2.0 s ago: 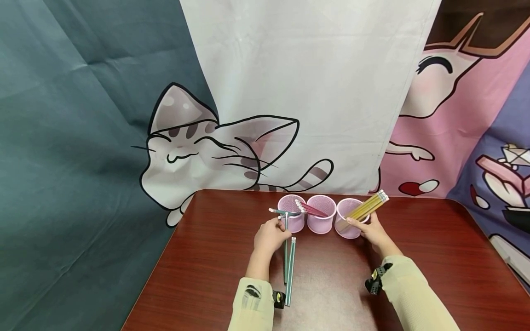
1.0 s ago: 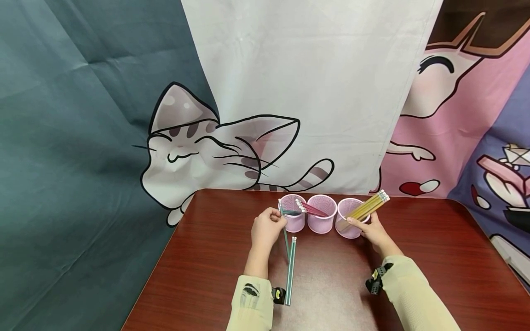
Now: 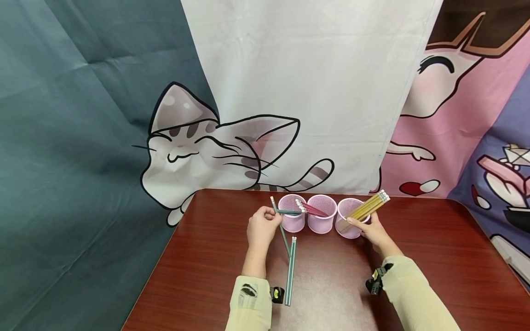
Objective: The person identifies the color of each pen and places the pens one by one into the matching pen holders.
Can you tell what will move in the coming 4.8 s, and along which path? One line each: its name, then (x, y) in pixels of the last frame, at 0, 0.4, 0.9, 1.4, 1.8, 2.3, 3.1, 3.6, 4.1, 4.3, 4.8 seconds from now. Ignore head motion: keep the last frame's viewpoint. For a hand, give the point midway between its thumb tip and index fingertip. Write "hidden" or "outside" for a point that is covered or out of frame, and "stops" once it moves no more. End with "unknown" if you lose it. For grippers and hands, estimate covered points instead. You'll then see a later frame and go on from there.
teal pencil: (281, 227) (280, 223) (278, 213) (275, 206) (281, 210) stops
left hand: (277, 216) (275, 213) (271, 205) (267, 202) (272, 208) (280, 213) (284, 216) (280, 216) (285, 247) (287, 257) (288, 261)

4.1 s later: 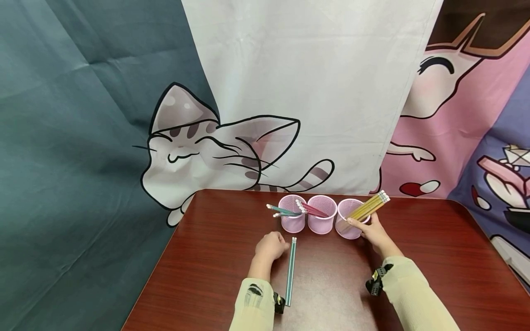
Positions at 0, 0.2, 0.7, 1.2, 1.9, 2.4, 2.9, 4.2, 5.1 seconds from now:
teal pencil: (290, 271) (290, 271) (290, 271) (289, 272) (288, 271) (287, 268) (285, 255) (285, 225) (282, 207)
left hand: (285, 248) (287, 258) (288, 261) (286, 262) (287, 260) (286, 261) (286, 246) (285, 219) (277, 203)

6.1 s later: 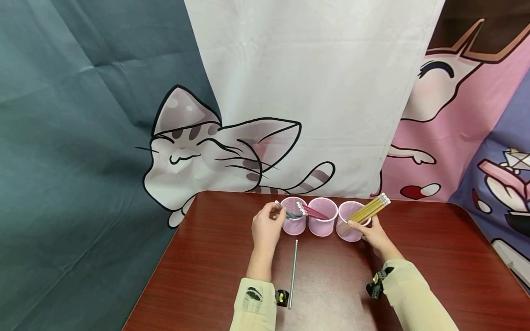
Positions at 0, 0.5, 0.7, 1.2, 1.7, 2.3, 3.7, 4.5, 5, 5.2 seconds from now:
teal pencil: (293, 274) (293, 274) (293, 274) (293, 274) (293, 274) (293, 274) (293, 274) (291, 275) (291, 267) (291, 261)
left hand: (282, 208) (281, 213) (282, 216) (284, 218) (286, 220) (285, 220) (293, 262) (293, 263) (294, 255) (294, 250)

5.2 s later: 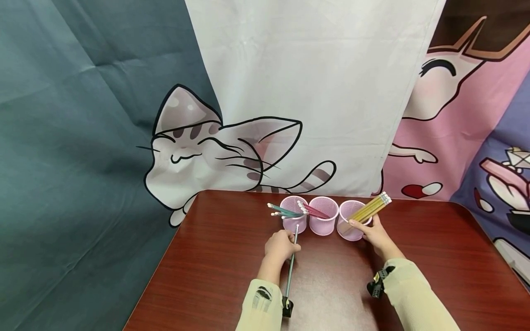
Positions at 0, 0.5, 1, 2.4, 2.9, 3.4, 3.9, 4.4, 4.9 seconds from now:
teal pencil: (292, 260) (292, 252) (293, 241) (283, 211) (280, 204) (281, 207) (287, 212) stops
left hand: (295, 249) (294, 240) (294, 230) (280, 205) (275, 198) (276, 202) (281, 206) (285, 211) (287, 212)

